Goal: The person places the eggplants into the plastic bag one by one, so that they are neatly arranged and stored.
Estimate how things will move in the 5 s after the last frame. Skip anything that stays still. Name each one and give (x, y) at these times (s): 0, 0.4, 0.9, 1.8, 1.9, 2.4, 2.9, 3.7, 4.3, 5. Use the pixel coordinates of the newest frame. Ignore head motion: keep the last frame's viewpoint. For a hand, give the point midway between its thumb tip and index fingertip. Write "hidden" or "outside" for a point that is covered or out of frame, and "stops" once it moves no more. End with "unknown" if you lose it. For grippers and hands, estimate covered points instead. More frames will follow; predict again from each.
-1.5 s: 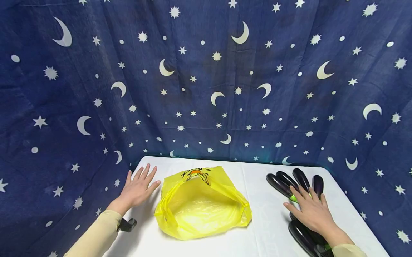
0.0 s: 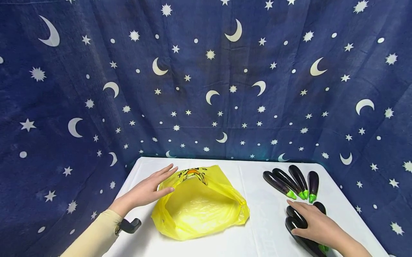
dark purple eggplant with green stem: (301, 237) (301, 237) (300, 237) (285, 232) (284, 230) (274, 220) (271, 216) (270, 210) (250, 198) (223, 200)
left hand: (176, 180) (179, 183) (179, 184) (183, 186) (182, 184) (180, 177) (180, 179) (181, 180) (182, 179) (184, 178)
right hand: (292, 219) (297, 226) (301, 234) (283, 230) (281, 228) (272, 216) (271, 211) (270, 203) (254, 191) (226, 193)

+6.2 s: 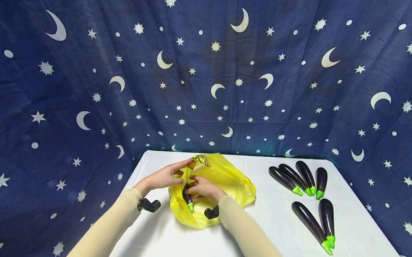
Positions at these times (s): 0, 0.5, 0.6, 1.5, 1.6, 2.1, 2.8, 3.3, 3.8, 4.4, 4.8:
right hand: (186, 186) (186, 186) (186, 186) (192, 186) (193, 187) (200, 191) (229, 200) (262, 200) (297, 194) (323, 196) (331, 205)

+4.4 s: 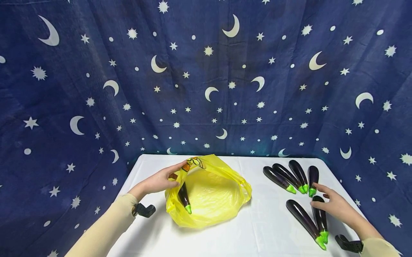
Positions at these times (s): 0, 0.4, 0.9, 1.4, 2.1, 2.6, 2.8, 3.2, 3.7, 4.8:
dark purple eggplant with green stem: (321, 217) (321, 217) (321, 217) (322, 218) (321, 218) (321, 217) (321, 217) (325, 209) (314, 193) (270, 184)
right hand: (315, 193) (323, 201) (327, 210) (326, 214) (325, 214) (326, 214) (327, 213) (330, 204) (320, 188) (272, 177)

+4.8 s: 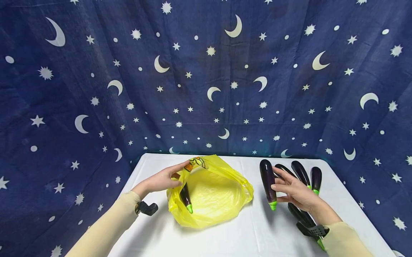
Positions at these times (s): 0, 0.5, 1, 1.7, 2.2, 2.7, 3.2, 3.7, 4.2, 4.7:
dark purple eggplant with green stem: (268, 183) (247, 185) (225, 188) (204, 193) (197, 191) (194, 190) (193, 191) stops
right hand: (274, 178) (252, 179) (229, 183) (206, 187) (198, 185) (193, 184) (193, 185) stops

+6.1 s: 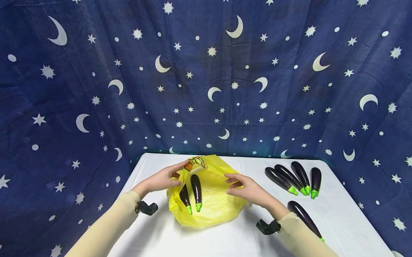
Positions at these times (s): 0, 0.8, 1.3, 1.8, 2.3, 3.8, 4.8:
right hand: (227, 185) (257, 180) (270, 182) (285, 189) (297, 200) (309, 216) (311, 218)

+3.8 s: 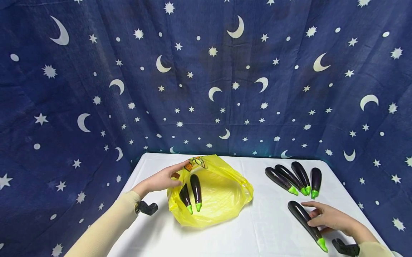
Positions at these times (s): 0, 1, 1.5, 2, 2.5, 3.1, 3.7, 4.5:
dark purple eggplant with green stem: (306, 223) (307, 225) (307, 224) (306, 224) (305, 224) (296, 215) (272, 205) (238, 201)
right hand: (309, 216) (311, 218) (310, 218) (309, 218) (309, 218) (300, 208) (278, 199) (241, 194)

